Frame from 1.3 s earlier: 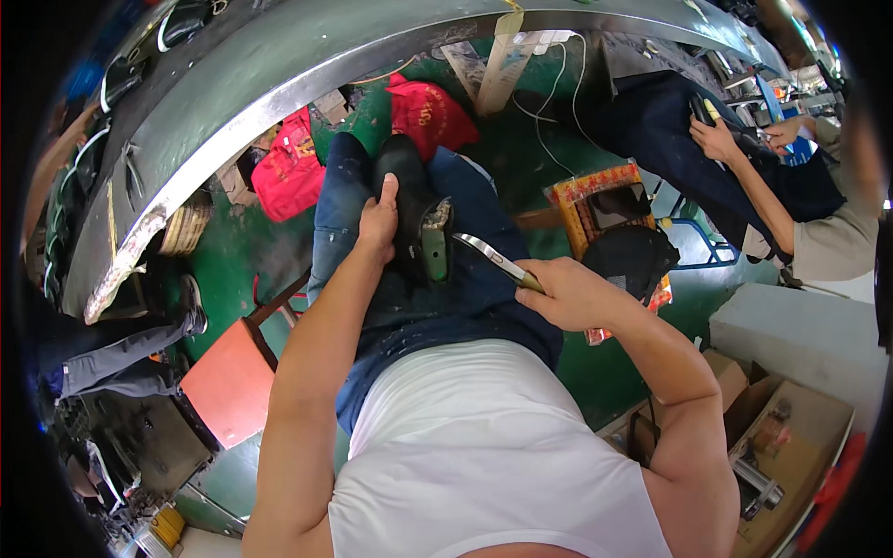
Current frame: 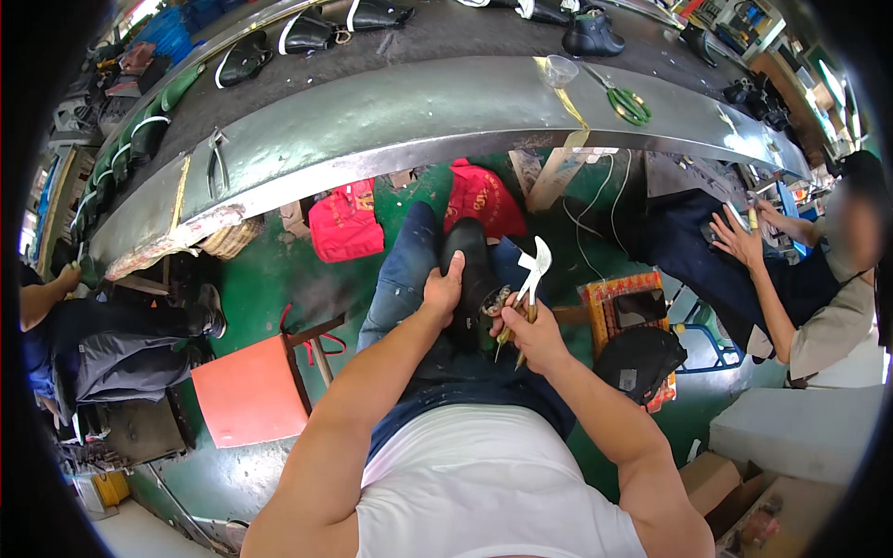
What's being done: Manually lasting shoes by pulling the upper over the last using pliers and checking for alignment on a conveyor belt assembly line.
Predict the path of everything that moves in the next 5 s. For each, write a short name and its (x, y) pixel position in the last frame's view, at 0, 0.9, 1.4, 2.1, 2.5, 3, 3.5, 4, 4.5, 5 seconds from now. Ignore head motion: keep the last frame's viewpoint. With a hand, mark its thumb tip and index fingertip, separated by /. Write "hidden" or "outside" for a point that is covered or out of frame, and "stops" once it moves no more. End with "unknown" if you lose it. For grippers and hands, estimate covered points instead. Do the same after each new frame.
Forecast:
black boot on green last: (474, 283) (471, 280) (424, 204) (434, 37) (474, 26) (474, 26) (474, 26) (476, 27) (498, 27) (498, 27)
metal lasting pliers: (530, 286) (552, 287) (522, 305) (517, 314) (528, 311) (515, 283) (567, 295) (497, 299) (495, 261) (480, 245)
black shoe upper with white insole: (308, 32) (308, 32) (308, 32) (308, 32) (308, 32) (308, 32) (308, 32) (308, 32) (354, 16) (353, 18)
left hand: (460, 250)/(439, 270) (455, 245)/(442, 267) (386, 154)/(418, 172) (407, 40)/(397, 43) (426, 51)/(405, 26) (371, 371)/(353, 352) (362, 366)/(348, 342) (484, 10)/(439, 34) (312, 23)/(319, 32) (322, 16)/(333, 25)
right hand: (501, 309)/(502, 303) (541, 303)/(546, 290) (523, 323)/(533, 306) (521, 329)/(530, 315) (528, 327)/(539, 311) (535, 297)/(538, 288) (579, 317)/(594, 305) (507, 312)/(519, 296) (496, 271)/(506, 252) (487, 258)/(495, 237)

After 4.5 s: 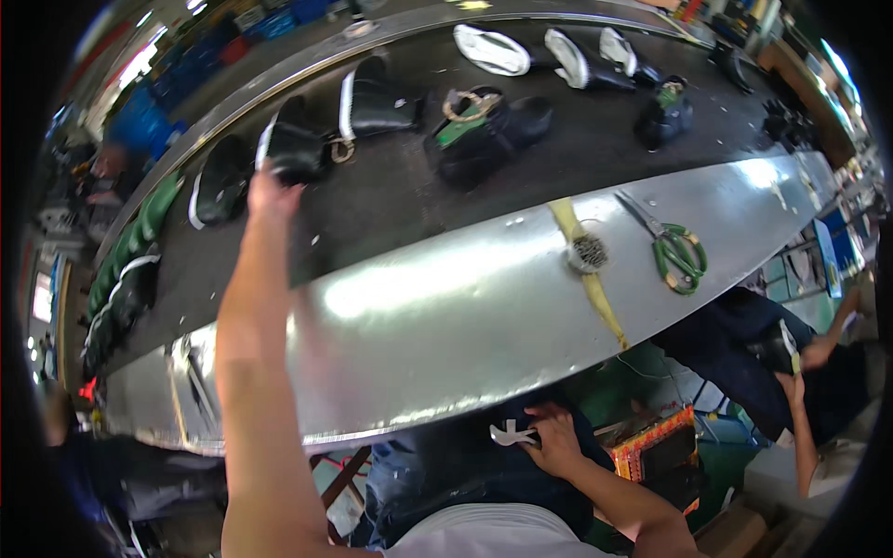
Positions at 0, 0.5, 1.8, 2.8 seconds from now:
metal lasting pliers: (515, 437) (498, 421) hidden (539, 523)
black shoe upper with white insole: (292, 142) (295, 134) (495, 502) (510, 525)
left hand: (245, 161)/(260, 163) (261, 136)/(280, 139) (447, 456)/(456, 431) (497, 506)/(481, 463)
right hand: (517, 444)/(526, 428) (507, 433)/(514, 407) (523, 533)/(507, 506) (539, 550)/(529, 537)

